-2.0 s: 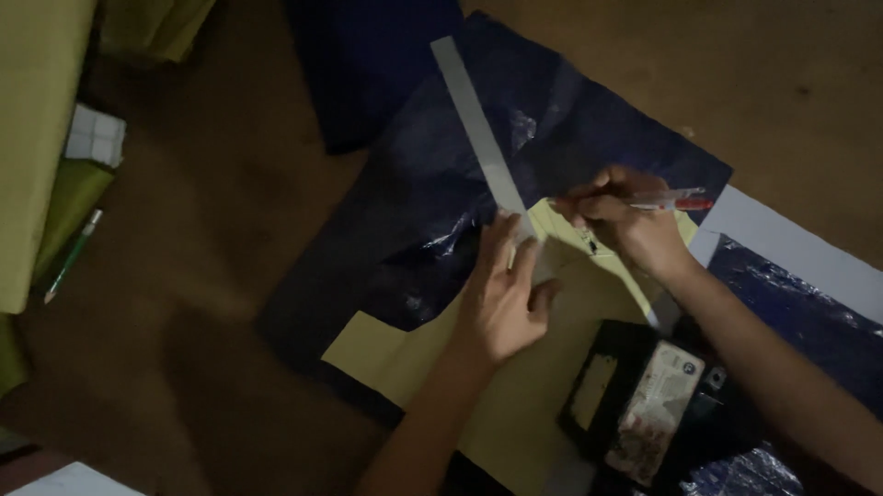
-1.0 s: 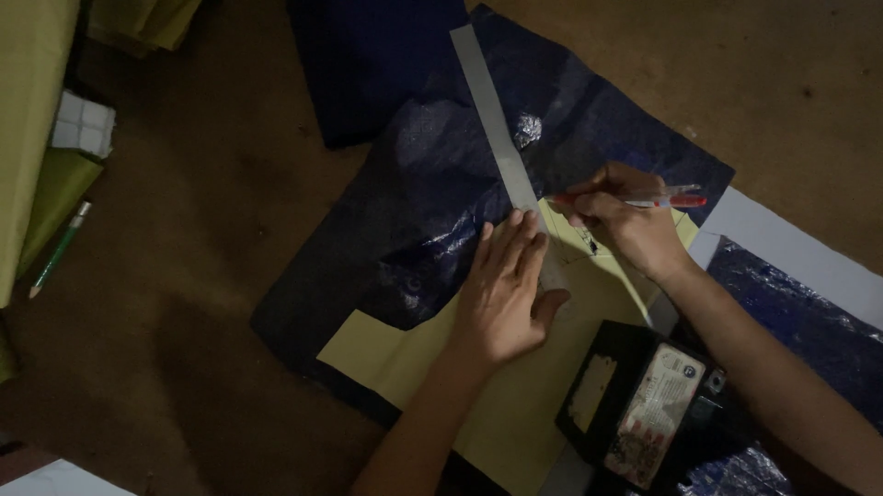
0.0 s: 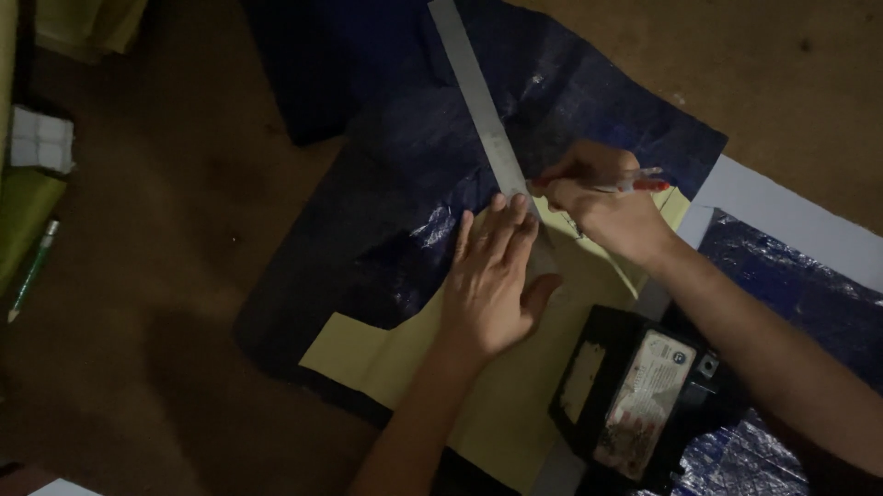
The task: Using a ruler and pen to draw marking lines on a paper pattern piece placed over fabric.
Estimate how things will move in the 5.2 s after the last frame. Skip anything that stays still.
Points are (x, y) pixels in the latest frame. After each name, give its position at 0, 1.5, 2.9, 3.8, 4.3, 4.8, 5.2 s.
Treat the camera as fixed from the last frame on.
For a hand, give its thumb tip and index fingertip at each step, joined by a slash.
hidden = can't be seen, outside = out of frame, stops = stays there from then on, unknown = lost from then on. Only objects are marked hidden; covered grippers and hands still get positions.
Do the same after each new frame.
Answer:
steel ruler: (495, 142) (473, 160) (469, 157) (467, 155) (468, 156) (469, 157) (480, 147)
red pen: (602, 186) (615, 183) (598, 185) (592, 212) (659, 218) (540, 197) (563, 189)
left hand: (561, 278)/(536, 218) (563, 278)/(517, 230) (556, 270)/(519, 226) (560, 268)/(522, 228) (555, 271)/(521, 227) (517, 293)/(514, 281) (532, 320)/(514, 280)
right hand: (543, 208)/(544, 194) (557, 196)/(565, 170) (541, 191)/(543, 190) (540, 213)/(548, 209) (588, 238)/(575, 226) (526, 240)/(521, 198) (550, 227)/(540, 185)

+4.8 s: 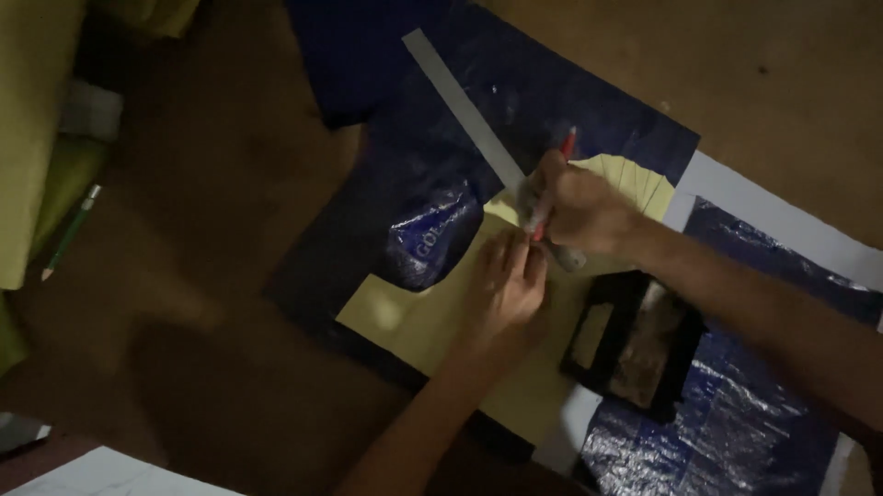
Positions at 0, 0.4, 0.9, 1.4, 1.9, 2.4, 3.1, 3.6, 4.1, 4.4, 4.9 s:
steel ruler: (491, 149) (499, 142) (709, 93) (674, 101) (655, 81) (568, 173) (628, 165) (631, 191) (642, 182) stops
red pen: (553, 186) (572, 180) (800, 150) (801, 167) (755, 148) (722, 176) (763, 207) (773, 213) (750, 148) (726, 143) (709, 150)
left hand: (537, 264)/(534, 254) (546, 293)/(533, 254) (547, 269)/(561, 246) (591, 268)/(592, 209) (597, 255)/(582, 194) (592, 221)/(604, 213) (601, 204)/(615, 199) (616, 202)/(613, 203) (632, 210)/(644, 179) (621, 219)/(645, 177) (619, 229)/(649, 175)
right hand: (540, 224)/(536, 187) (560, 213)/(551, 177) (769, 137)/(752, 134) (761, 174)/(760, 169) (735, 130)/(723, 146) (675, 215)/(680, 184) (711, 231)/(725, 203) (769, 197)/(736, 208) (696, 156)/(709, 167) (680, 142)/(670, 159) (674, 153)/(662, 160)

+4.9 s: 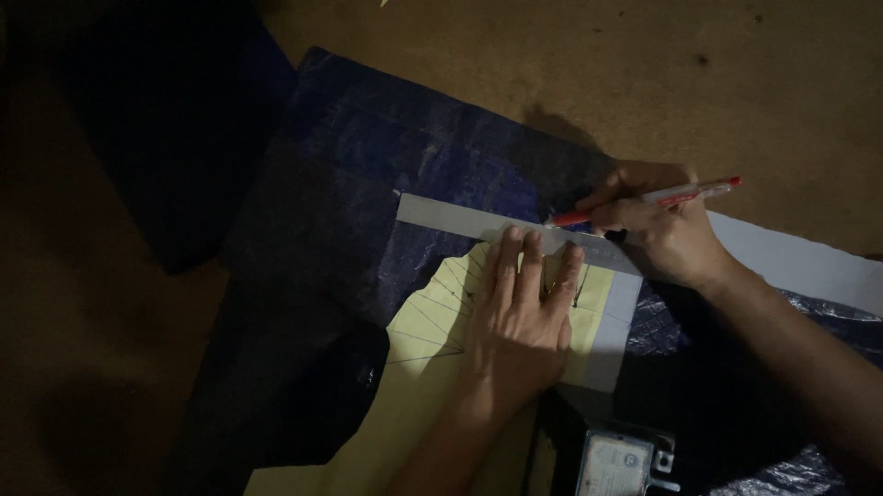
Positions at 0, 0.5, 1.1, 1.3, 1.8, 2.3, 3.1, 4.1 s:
steel ruler: (571, 245) (572, 245) (576, 249) (577, 247) (575, 244) (572, 243) (589, 245) (595, 247)
red pen: (644, 203) (642, 217) (686, 211) (684, 206) (683, 216) (706, 222) (707, 229) (704, 255)
left hand: (559, 308)/(576, 247) (562, 312)/(575, 247) (556, 305)/(575, 254) (561, 307)/(580, 250) (561, 310)/(580, 248) (558, 311)/(575, 248) (557, 305)/(607, 263) (558, 313)/(610, 261)
right hand: (603, 213)/(591, 218) (599, 224)/(586, 223) (631, 224)/(632, 231) (629, 223)/(633, 233) (634, 230)/(620, 234) (651, 228)/(649, 238) (642, 235)/(647, 240) (643, 250)/(638, 255)

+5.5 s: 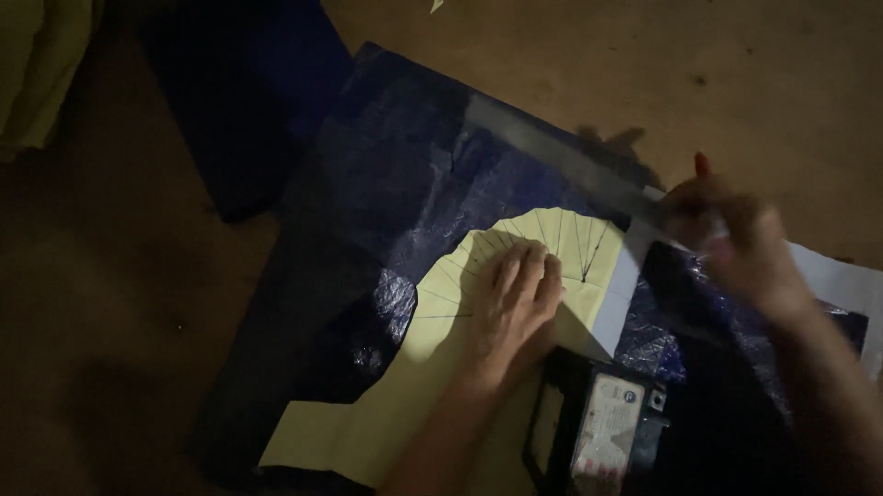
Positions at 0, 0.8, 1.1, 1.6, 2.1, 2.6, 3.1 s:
steel ruler: (586, 171) (579, 223) stops
red pen: (709, 204) (661, 195) (676, 166) (624, 184) (613, 196) (648, 202) (630, 220)
left hand: (551, 269)/(549, 258) (549, 276)/(546, 242) (553, 288)/(545, 233) (554, 295)/(545, 230) (553, 295)/(545, 230) (549, 284)/(543, 234) (551, 300)/(520, 254)
right hand: (666, 222)/(660, 218) (625, 204)/(625, 200) (664, 168)/(628, 170) (618, 190)/(579, 199) (572, 203)/(568, 205) (605, 213)/(592, 185) (617, 243)/(584, 206)

